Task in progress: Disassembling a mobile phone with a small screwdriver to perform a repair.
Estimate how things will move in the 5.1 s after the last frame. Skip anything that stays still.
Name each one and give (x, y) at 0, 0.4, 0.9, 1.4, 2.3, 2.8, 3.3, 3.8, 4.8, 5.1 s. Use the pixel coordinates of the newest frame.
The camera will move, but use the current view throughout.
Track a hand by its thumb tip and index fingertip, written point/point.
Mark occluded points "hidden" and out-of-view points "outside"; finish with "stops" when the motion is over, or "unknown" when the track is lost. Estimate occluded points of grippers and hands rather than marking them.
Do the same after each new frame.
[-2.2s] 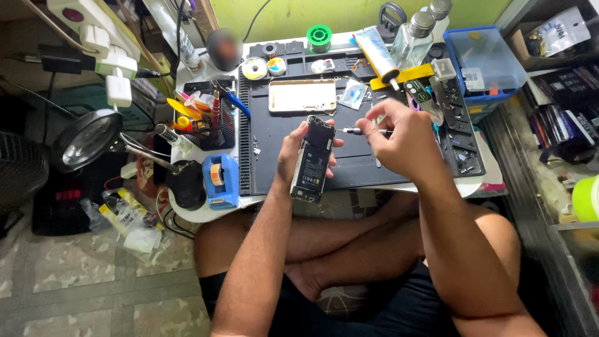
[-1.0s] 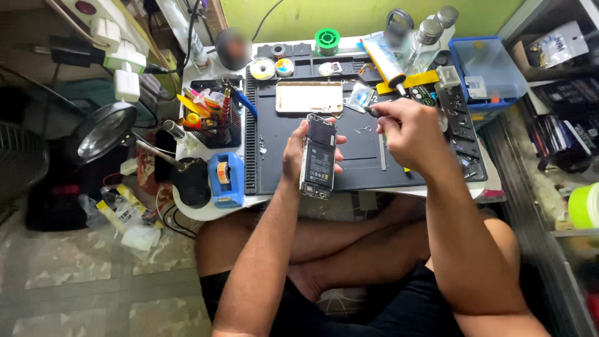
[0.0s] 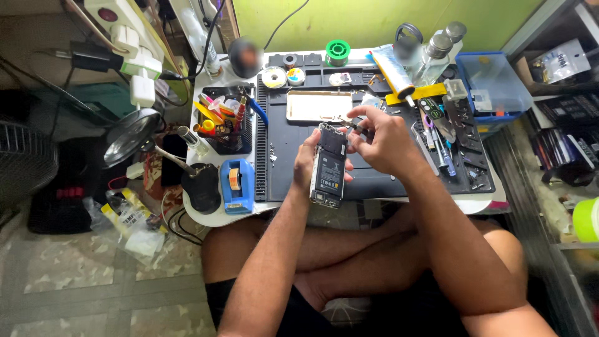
opened smartphone with exposed battery: (329, 166) (328, 165) (320, 160) (317, 159) (324, 163) (325, 165) (327, 167) stops
small black and silver screwdriver: (358, 126) (361, 128) (375, 161) (370, 124) (384, 149) (378, 153) (381, 150) (380, 151) (385, 153) (386, 153)
left hand: (319, 132)/(348, 130) (319, 131)/(347, 131) (298, 132)/(323, 122) (289, 132)/(316, 120) (303, 129)/(334, 121) (310, 132)/(342, 124) (313, 133)/(344, 125) (315, 134)/(344, 124) (322, 134)/(349, 128) (323, 133)/(350, 128)
right hand: (351, 138)/(347, 117) (357, 137)/(349, 115) (366, 182)/(367, 176) (360, 131)/(362, 133) (378, 151)/(375, 145) (375, 153)/(372, 152) (378, 148)/(374, 148) (376, 151)/(373, 149) (379, 149)/(377, 150) (376, 155)/(374, 143)

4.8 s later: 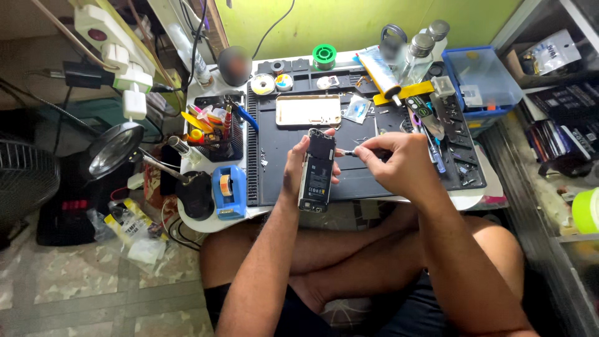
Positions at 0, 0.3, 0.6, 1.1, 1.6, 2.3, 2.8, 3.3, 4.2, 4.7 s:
opened smartphone with exposed battery: (317, 171) (318, 170) (319, 172) (320, 172) (318, 171) (319, 172) (317, 167) (307, 163) (309, 168) (308, 174)
small black and silver screwdriver: (366, 154) (367, 154) (369, 153) (369, 156) (367, 155) (373, 150) (370, 140) (336, 113) (368, 151) (366, 152)
left hand: (307, 138)/(334, 131) (308, 138)/(335, 131) (311, 138)/(337, 134) (311, 138)/(335, 134) (309, 139)/(334, 133) (310, 138)/(336, 135) (301, 137)/(325, 131) (279, 136)/(304, 126) (289, 137)/(322, 123) (291, 142)/(326, 128)
right hand: (360, 150)/(358, 151) (357, 157)/(354, 144) (361, 156)/(360, 138) (364, 151)/(362, 144) (368, 147)/(366, 154) (364, 156)/(364, 139) (371, 142)/(361, 134) (322, 111)/(318, 113) (356, 156)/(351, 141) (352, 155)/(349, 142)

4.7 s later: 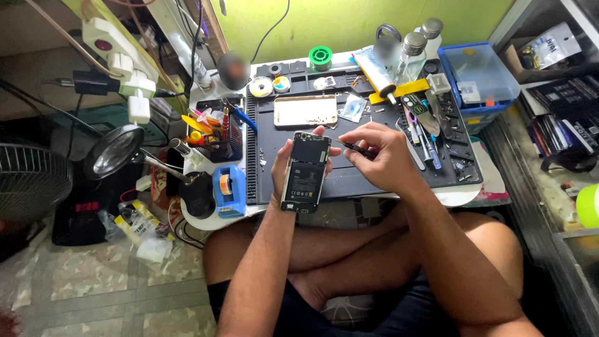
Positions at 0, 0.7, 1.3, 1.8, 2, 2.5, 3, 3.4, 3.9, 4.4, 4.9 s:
opened smartphone with exposed battery: (305, 172) (308, 175) (309, 174) (308, 175) (308, 174) (307, 175) (310, 175) (315, 176) (321, 175) (322, 175) (326, 176)
small black and silver screwdriver: (358, 149) (360, 147) (360, 147) (360, 147) (363, 146) (362, 146) (364, 142) (355, 152) (353, 154) (352, 158) (351, 159)
left hand: (287, 142)/(321, 127) (292, 147)/(327, 133) (295, 148)/(329, 136) (296, 144)/(331, 134) (295, 143)/(330, 135) (293, 145)/(328, 136) (296, 145)/(329, 135) (306, 145)/(338, 133) (325, 141)/(340, 149) (326, 141)/(336, 162) (332, 145)/(339, 164)
right hand: (346, 152)/(342, 140) (347, 149)/(343, 136) (347, 149)/(343, 137) (348, 148)/(345, 136) (347, 148)/(345, 137) (355, 156)/(349, 131) (340, 157)/(341, 132) (328, 164)/(329, 136) (328, 164)/(330, 137) (329, 165)/(330, 136) (334, 165)/(333, 135)

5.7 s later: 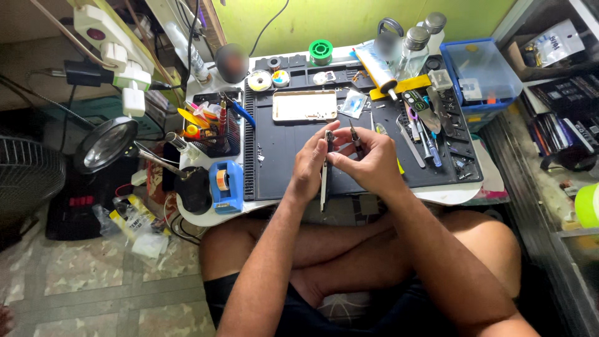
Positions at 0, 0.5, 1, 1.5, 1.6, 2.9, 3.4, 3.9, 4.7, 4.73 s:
small black and silver screwdriver: (357, 142) (359, 140) (364, 139) (363, 139) (363, 139) (358, 149) (358, 158) (349, 164) stops
left hand: (327, 140)/(341, 120) (333, 144)/(340, 125) (333, 145)/(338, 131) (332, 144)/(337, 131) (331, 144)/(338, 130) (328, 141)/(340, 131) (329, 140)/(343, 135) (329, 140)/(343, 135) (332, 141)/(346, 155) (332, 141)/(346, 153)

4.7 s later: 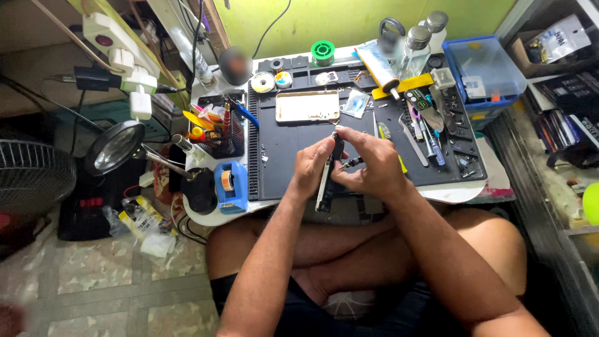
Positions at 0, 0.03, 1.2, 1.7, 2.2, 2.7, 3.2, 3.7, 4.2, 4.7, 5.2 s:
opened smartphone with exposed battery: (328, 171) (327, 172) (316, 164) (321, 163) (319, 163) (320, 163) (319, 163) (319, 162) (332, 146) (334, 156) (338, 159)
small black and silver screwdriver: (353, 162) (352, 163) (375, 130) (364, 145) (362, 150) (358, 149) (358, 150) (364, 137) (376, 142) (373, 145) (375, 149)
left hand: (333, 139)/(347, 153) (333, 139)/(347, 151) (300, 134)/(330, 124) (301, 133)/(328, 115) (296, 134)/(325, 114) (296, 135)/(325, 115) (295, 136)/(325, 115) (292, 136)/(325, 116) (330, 156)/(346, 120) (345, 161)/(350, 132) (350, 159)/(357, 140)
right hand: (333, 160)/(335, 131) (333, 160)/(335, 131) (378, 139)/(364, 120) (355, 145)/(352, 143) (348, 149)/(347, 149) (346, 148)/(346, 147) (346, 149)/(344, 148) (347, 142)/(346, 130) (341, 138)/(351, 127) (341, 144)/(352, 139) (336, 161)/(358, 144)

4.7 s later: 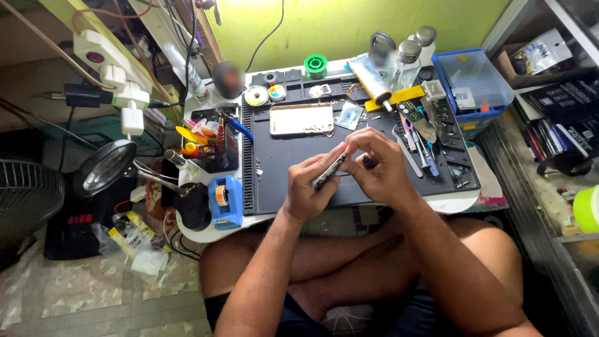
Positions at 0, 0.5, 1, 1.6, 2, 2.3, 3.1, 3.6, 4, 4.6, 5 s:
opened smartphone with exposed battery: (329, 171) (334, 175) (325, 168) (330, 174) (333, 175) (330, 171) (328, 172) (341, 167) (343, 165) (348, 166) (342, 164)
small black and silver screwdriver: (368, 161) (371, 164) (369, 168) (367, 167) (373, 164) (369, 171) (360, 185) (382, 163) (385, 159) stops
right hand: (337, 160)/(347, 155) (332, 177)/(354, 159) (325, 168)/(343, 152) (331, 171)/(346, 157) (331, 175)/(353, 160) (330, 173)/(357, 169) (323, 188)/(334, 177) (338, 162)/(353, 151) (343, 155)/(357, 147) (349, 165)/(368, 152) (351, 158)/(366, 152)

